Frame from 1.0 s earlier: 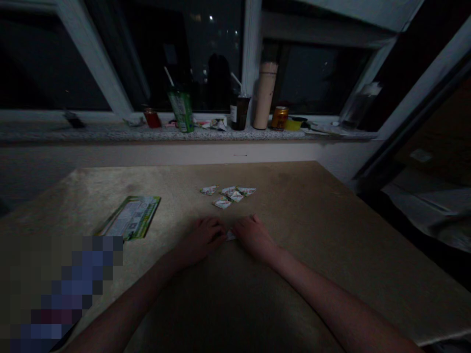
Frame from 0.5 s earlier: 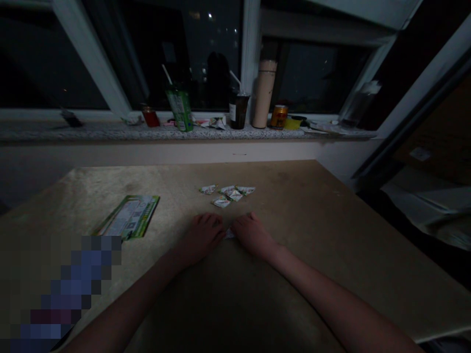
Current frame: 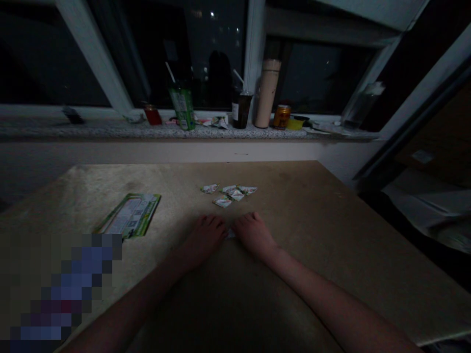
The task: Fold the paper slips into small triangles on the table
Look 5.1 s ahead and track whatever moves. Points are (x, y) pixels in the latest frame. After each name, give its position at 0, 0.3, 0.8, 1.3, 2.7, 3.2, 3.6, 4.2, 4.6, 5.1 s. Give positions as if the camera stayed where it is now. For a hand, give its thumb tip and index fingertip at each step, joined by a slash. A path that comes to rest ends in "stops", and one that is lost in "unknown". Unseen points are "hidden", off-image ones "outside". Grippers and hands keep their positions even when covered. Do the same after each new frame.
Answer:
left hand: (224, 231)/(224, 232) (224, 230)/(225, 232) (223, 231)/(223, 228) (240, 269)/(237, 247) (248, 272)/(236, 238) (251, 274)/(237, 237) (252, 275)/(240, 237) (253, 276)/(243, 237) stops
right hand: (237, 229)/(237, 231) (237, 229)/(237, 231) (237, 229)/(238, 231) (236, 229)/(237, 231) (235, 228)/(236, 232) (235, 228)/(236, 232) (244, 232)/(246, 235) stops

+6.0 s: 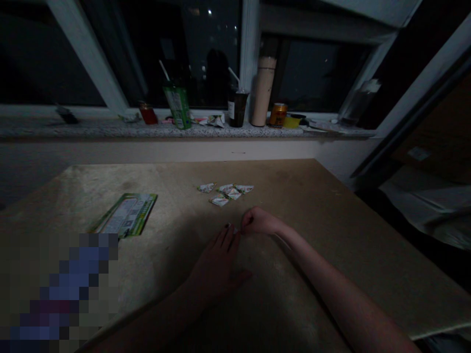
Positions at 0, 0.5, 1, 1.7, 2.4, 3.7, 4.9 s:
folded green and white paper slip: (235, 229) (233, 232) (231, 230) (231, 228) (228, 230) (224, 228) (223, 233)
left hand: (249, 274)/(241, 236) (237, 253)/(240, 233) (222, 233)/(223, 230) (226, 232)/(224, 230) (219, 234)/(223, 230) (224, 233)/(227, 226) (223, 238)/(229, 223)
right hand: (243, 232)/(244, 234) (243, 232)/(243, 234) (241, 234)/(242, 234) (232, 234)/(240, 231) (232, 232)/(241, 231) (228, 232)/(226, 232) (224, 233)/(223, 229)

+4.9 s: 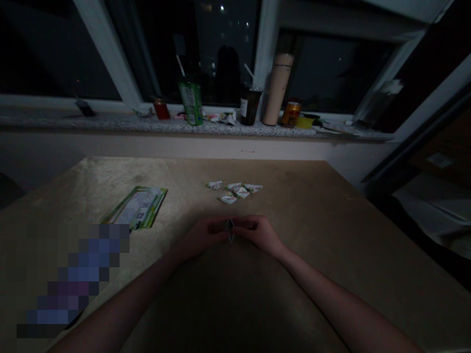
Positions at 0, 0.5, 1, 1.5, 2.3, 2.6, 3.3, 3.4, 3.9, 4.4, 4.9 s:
folded green and white paper slip: (231, 230) (230, 231) (231, 227) (229, 228) (231, 226) (232, 230) (234, 235) (233, 235) (235, 235) (235, 237) (236, 240)
left hand: (230, 236)/(237, 221) (227, 231)/(230, 224) (232, 233)/(231, 215) (234, 237)/(233, 217) (234, 237)/(232, 246) (235, 241)/(236, 251) (237, 243)/(235, 254) (237, 244)/(234, 254) (238, 244)/(235, 254) (236, 237)/(230, 250) (232, 233)/(234, 242)
right hand: (232, 230)/(231, 227) (237, 229)/(229, 225) (236, 233)/(232, 227) (232, 232)/(232, 230) (233, 227)/(237, 236) (232, 233)/(234, 248) (232, 228)/(237, 243) (231, 230)/(236, 244) (234, 223)/(241, 234) (230, 226)/(233, 242) (230, 226)/(230, 241)

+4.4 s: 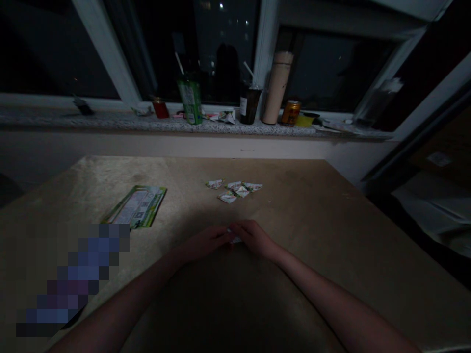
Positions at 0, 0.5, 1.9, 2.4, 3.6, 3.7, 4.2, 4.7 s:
folded green and white paper slip: (235, 236) (235, 239) (234, 221) (233, 226) (233, 234) (234, 233) (236, 232) (234, 237)
left hand: (236, 236)/(230, 249) (232, 231)/(234, 241) (230, 227)/(223, 239) (232, 225)/(226, 239) (236, 244)/(227, 257) (236, 245)/(228, 256) (236, 240)/(232, 254) (236, 244)/(231, 256)
right hand: (229, 225)/(233, 241) (230, 225)/(230, 240) (232, 230)/(234, 241) (227, 234)/(230, 245) (235, 223)/(237, 230) (235, 222)/(238, 231) (239, 220)/(243, 230) (231, 229)/(241, 239)

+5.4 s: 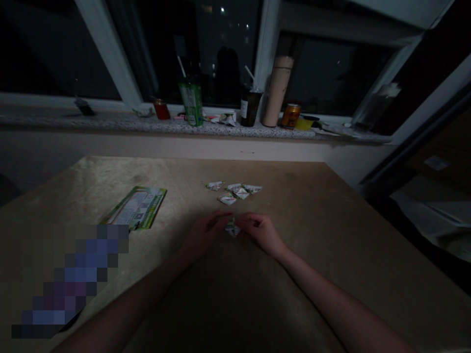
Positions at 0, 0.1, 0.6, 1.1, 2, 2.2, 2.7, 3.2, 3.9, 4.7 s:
left hand: (227, 220)/(233, 216) (229, 224)/(234, 218) (232, 229)/(232, 225) (230, 231)/(233, 229) (228, 235)/(237, 229) (229, 235)/(237, 231) (231, 234)/(236, 235) (230, 234)/(235, 233) (223, 221)/(227, 224) (233, 231)/(225, 227)
right hand: (236, 222)/(236, 227) (235, 224)/(235, 227) (235, 227)/(234, 225) (232, 227)/(234, 229) (235, 226)/(236, 228) (235, 226)/(236, 230) (236, 228)/(236, 230) (237, 229)/(236, 230) (244, 223)/(238, 224) (236, 230)/(245, 223)

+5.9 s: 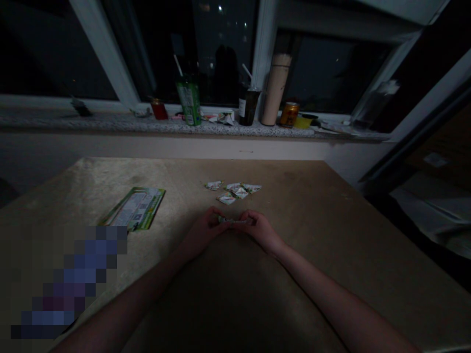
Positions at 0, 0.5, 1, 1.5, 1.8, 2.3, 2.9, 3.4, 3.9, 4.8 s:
left hand: (230, 222)/(224, 219) (230, 222)/(223, 215) (231, 224)/(229, 215) (229, 223)/(228, 213) (233, 226)/(229, 235) (234, 224)/(230, 233) (229, 226)/(228, 237) (229, 225)/(229, 235) (227, 221)/(228, 233) (218, 211)/(224, 221)
right hand: (234, 226)/(242, 225) (234, 222)/(242, 224) (236, 223)/(244, 215) (233, 226)/(233, 229) (234, 227)/(234, 233) (232, 223)/(242, 233) (232, 226)/(239, 232) (233, 224)/(236, 231) (239, 218)/(240, 228) (245, 211)/(243, 221)

